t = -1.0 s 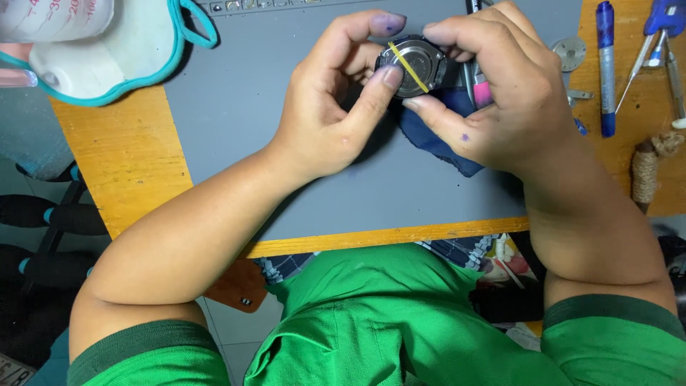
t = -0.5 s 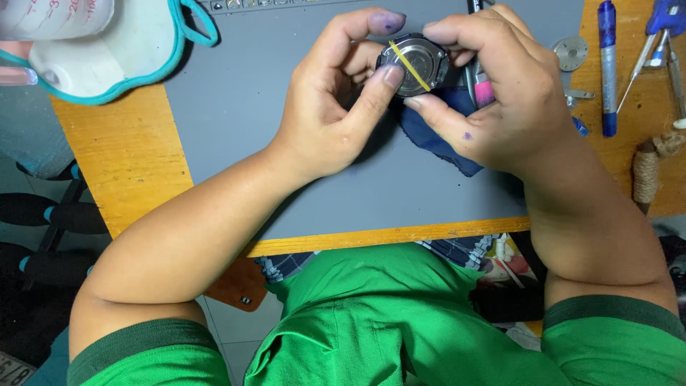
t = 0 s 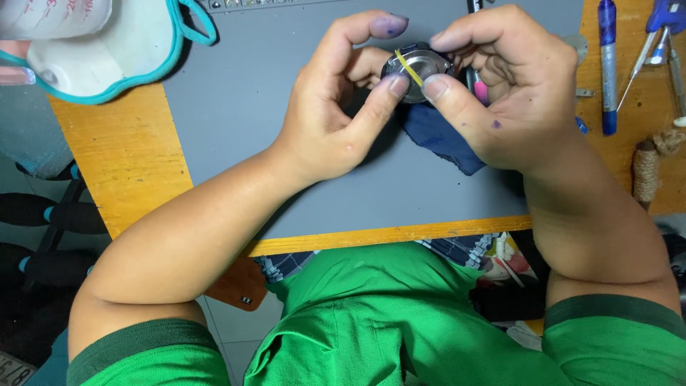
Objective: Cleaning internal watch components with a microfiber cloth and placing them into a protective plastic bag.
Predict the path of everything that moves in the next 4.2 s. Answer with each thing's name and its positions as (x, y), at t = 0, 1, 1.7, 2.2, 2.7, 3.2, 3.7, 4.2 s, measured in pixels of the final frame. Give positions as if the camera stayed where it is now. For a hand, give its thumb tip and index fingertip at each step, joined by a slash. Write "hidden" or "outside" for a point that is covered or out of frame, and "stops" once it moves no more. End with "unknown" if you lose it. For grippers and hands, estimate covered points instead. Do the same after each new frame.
black watch case with steel back and yellow rubber band: (416, 73) (432, 68) (436, 71) (431, 67) (432, 71) (422, 67) (409, 52) (408, 52)
left hand: (400, 80)/(394, 28) (405, 104)/(403, 27) (417, 109)/(404, 24) (414, 102)/(406, 25) (412, 104)/(406, 19) (408, 87)/(410, 28) (395, 65)/(390, 21) (397, 71)/(383, 10)
right hand: (429, 76)/(443, 37) (456, 56)/(462, 32) (458, 58)/(464, 34) (455, 61)/(466, 11) (451, 63)/outside (439, 66)/(455, 21) (415, 78)/(440, 19) (416, 78)/(437, 18)

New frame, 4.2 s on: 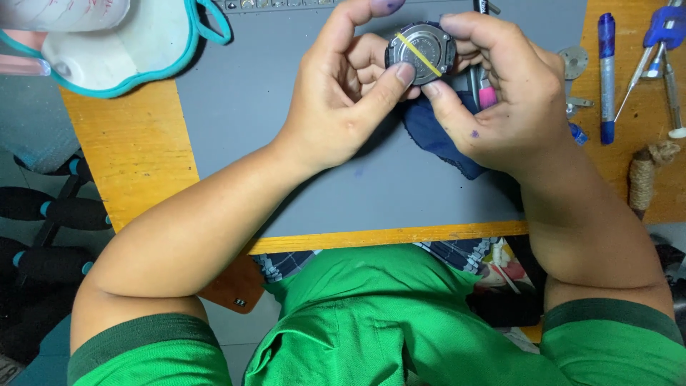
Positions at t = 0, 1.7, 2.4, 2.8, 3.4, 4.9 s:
black watch case with steel back and yellow rubber band: (420, 54) (484, 49) (566, 62) (472, 170) (428, 148) hidden
small clear plastic bag: hidden hidden (408, 135) (407, 171) (412, 166) (355, 163)
left hand: (409, 71)/(398, 12) outside (416, 110)/(369, 123) (423, 173)/(407, 157) (373, 153)/(409, 116) (348, 171)/(352, 135)
right hand: (425, 79)/(449, 22) (487, 62)/(512, 8) (579, 77)/(634, 34) (500, 193)/(497, 161) (445, 146)/(429, 137) (393, 152)/(414, 144)

